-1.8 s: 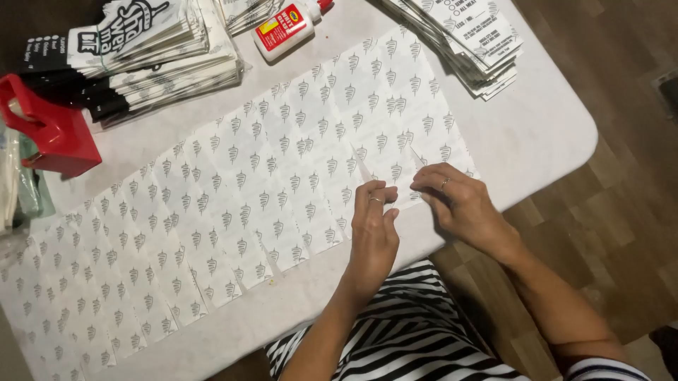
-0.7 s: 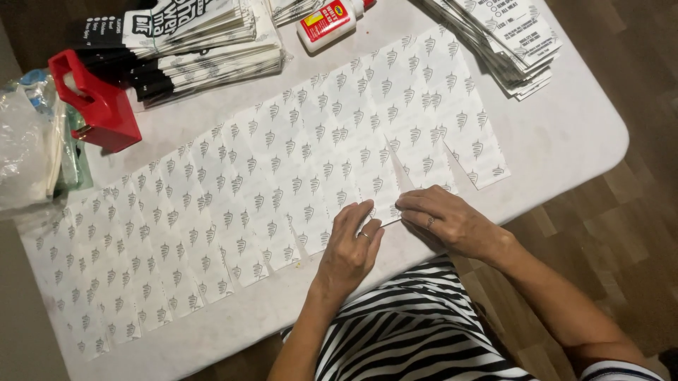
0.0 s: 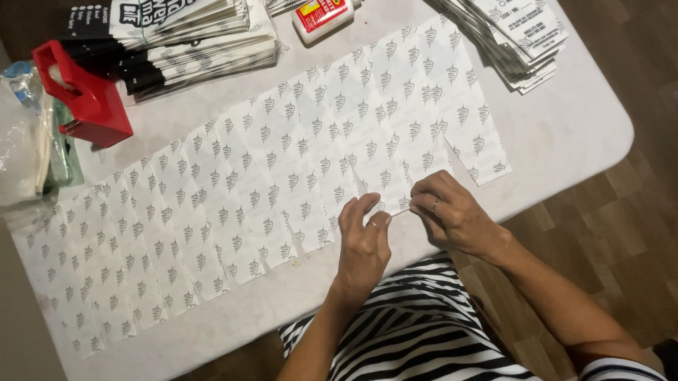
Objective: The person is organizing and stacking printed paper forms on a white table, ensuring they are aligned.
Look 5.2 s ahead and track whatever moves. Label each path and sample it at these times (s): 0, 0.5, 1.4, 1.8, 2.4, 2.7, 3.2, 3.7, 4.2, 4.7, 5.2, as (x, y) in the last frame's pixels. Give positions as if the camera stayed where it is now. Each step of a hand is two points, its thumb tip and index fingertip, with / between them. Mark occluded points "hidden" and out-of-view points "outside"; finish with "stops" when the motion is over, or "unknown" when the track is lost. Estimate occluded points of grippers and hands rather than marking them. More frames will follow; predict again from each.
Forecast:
white printed paper bag: (366, 134) (366, 131) (366, 134) (366, 135) (365, 135) (366, 135) (370, 131) (383, 109) (393, 110) stops
white printed paper bag: hidden hidden hidden hidden hidden hidden (323, 150) (310, 161) (309, 160) (343, 145) (345, 143)
left hand: (386, 216)/(385, 218) (388, 213)/(382, 215) (385, 213)/(379, 207) (384, 213)/(379, 207) (386, 214)/(380, 206) (387, 214)/(380, 208) (371, 222)/(380, 216) (346, 239)/(343, 227) (347, 234)/(342, 227) (378, 217)/(372, 218) (376, 218)/(374, 225)
right hand: (413, 205)/(412, 203) (401, 206)/(408, 199) (418, 200)/(403, 197) (417, 229)/(407, 216) (446, 240)/(416, 216) (425, 235)/(406, 218) (387, 217)/(374, 207) (398, 194)/(395, 185) (363, 226)/(362, 225) (404, 213)/(401, 211) (397, 206)/(404, 205)

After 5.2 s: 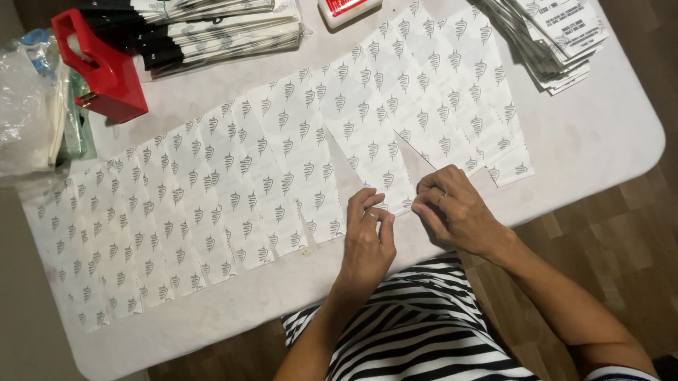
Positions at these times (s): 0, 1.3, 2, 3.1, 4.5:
white printed paper bag: (366, 135) (366, 137) (362, 140) (396, 106) (396, 106)
white printed paper bag: (299, 158) (299, 158) (299, 158) (288, 162) (335, 148)
left hand: (390, 214)/(388, 221) (383, 216)/(380, 206) (382, 216)/(380, 203) (326, 214)/(318, 200) (358, 225)/(354, 225)
right hand: (413, 203)/(420, 203) (415, 199)/(404, 194) (443, 231)/(415, 201) (360, 232)/(354, 227) (383, 216)/(383, 219)

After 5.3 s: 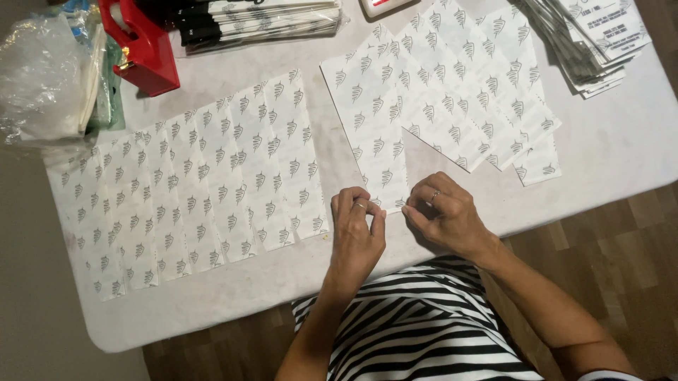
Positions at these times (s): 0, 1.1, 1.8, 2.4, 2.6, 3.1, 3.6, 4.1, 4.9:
white printed paper bag: (368, 135) (368, 136) (372, 126) (382, 123) stops
white printed paper bag: (293, 156) (293, 156) (289, 158) (286, 161) (286, 159) (321, 152) (342, 148) stops
left hand: (381, 210)/(377, 219) (381, 212)/(372, 209) (319, 213)/(311, 198) (307, 243)/(306, 224) (308, 237)/(305, 227) (343, 230)/(343, 226) (361, 224)/(360, 224) (362, 218)/(358, 224) (370, 213)/(353, 212)
right hand: (405, 205)/(412, 206) (394, 206)/(402, 194) (373, 209)/(369, 194) (327, 236)/(318, 229) (327, 238)/(320, 231) (371, 228)/(364, 224) (388, 211)/(386, 212) (385, 210)/(390, 211) (386, 211)/(384, 204)

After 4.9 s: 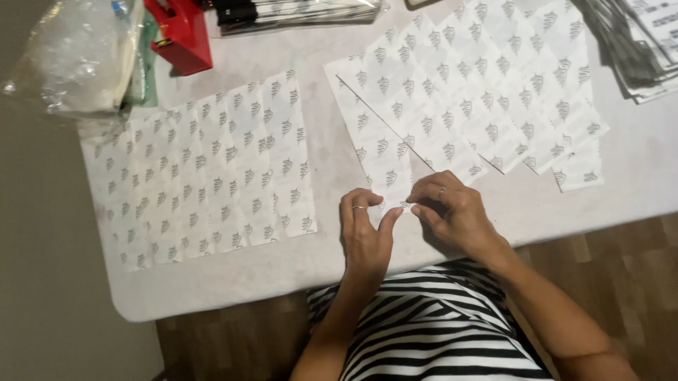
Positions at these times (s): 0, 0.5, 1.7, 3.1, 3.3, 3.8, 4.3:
white printed paper bag: (280, 155) (280, 156) (333, 143) (332, 141) (335, 141) stops
left hand: (397, 208)/(380, 206) (306, 235)/(302, 231) (355, 223)/(353, 218) (351, 215)/(339, 209) (344, 215)/(334, 206) (346, 215)/(334, 205) (280, 207)/(257, 202)
right hand: (412, 207)/(412, 200) (360, 222)/(356, 218) (377, 219)/(372, 215) (357, 208)/(372, 206) (372, 206)/(376, 202) (364, 204)/(374, 202) (380, 207)/(374, 202)

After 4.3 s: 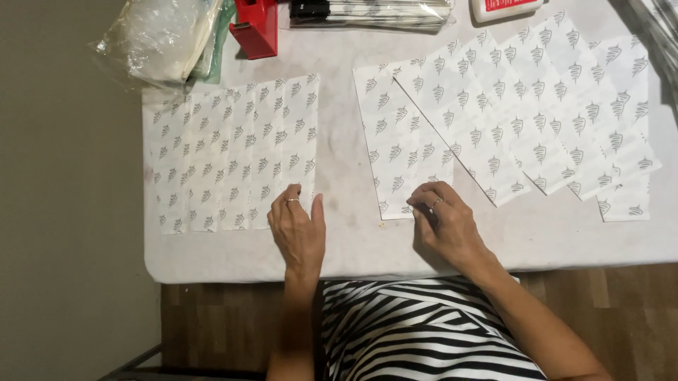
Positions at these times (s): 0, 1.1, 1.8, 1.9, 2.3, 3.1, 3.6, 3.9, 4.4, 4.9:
white printed paper bag: (422, 140) (456, 130) (466, 140) stops
white printed paper bag: (388, 142) (439, 126) (450, 143) stops
white printed paper bag: (289, 151) (387, 139) stops
left hand: (319, 197)/(300, 188) (421, 187)/(420, 166) (396, 227)/(392, 220) (396, 227)/(391, 222) (392, 225)/(388, 219) (392, 217)/(385, 220) (384, 213)/(379, 209) (394, 213)/(381, 210) (279, 197)/(266, 189) (279, 194)/(270, 181)
right hand: (416, 211)/(411, 204) (445, 195)/(446, 182) (417, 222)/(414, 221) (418, 219)/(415, 219) (417, 219)/(416, 219) (411, 213)/(417, 216) (412, 211)/(415, 209) (413, 214)/(417, 210) (412, 213)/(413, 209) (412, 218)/(415, 215)

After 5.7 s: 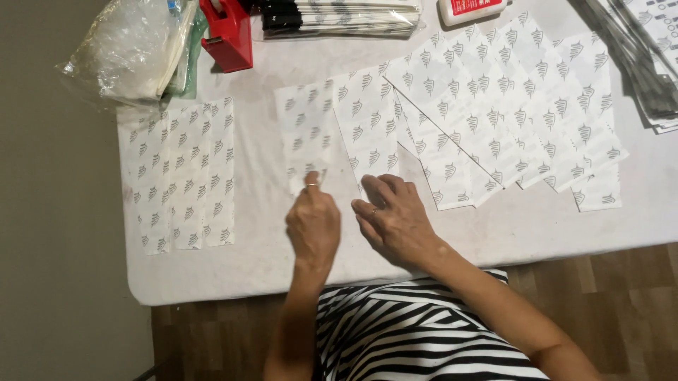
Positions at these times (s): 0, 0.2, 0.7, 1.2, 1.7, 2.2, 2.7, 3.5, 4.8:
white printed paper bag: (371, 138) (399, 140) (408, 147) stops
white printed paper bag: (308, 153) (350, 146) (370, 145) (347, 149) stops
left hand: (319, 193)/(314, 184) (361, 195)/(354, 172) (346, 240)/(358, 216) (364, 230)/(362, 217) (359, 227)/(358, 225) (359, 222)/(353, 225) (359, 220)/(349, 219) (355, 217)/(342, 208) (227, 210)/(223, 189)
right hand: (357, 215)/(358, 210) (383, 204)/(383, 198) (387, 226)/(383, 223) (387, 224)/(382, 221) (384, 223)/(377, 223) (381, 215)/(382, 218) (377, 214)/(384, 215) (380, 212)/(377, 206) (360, 200)/(362, 199)

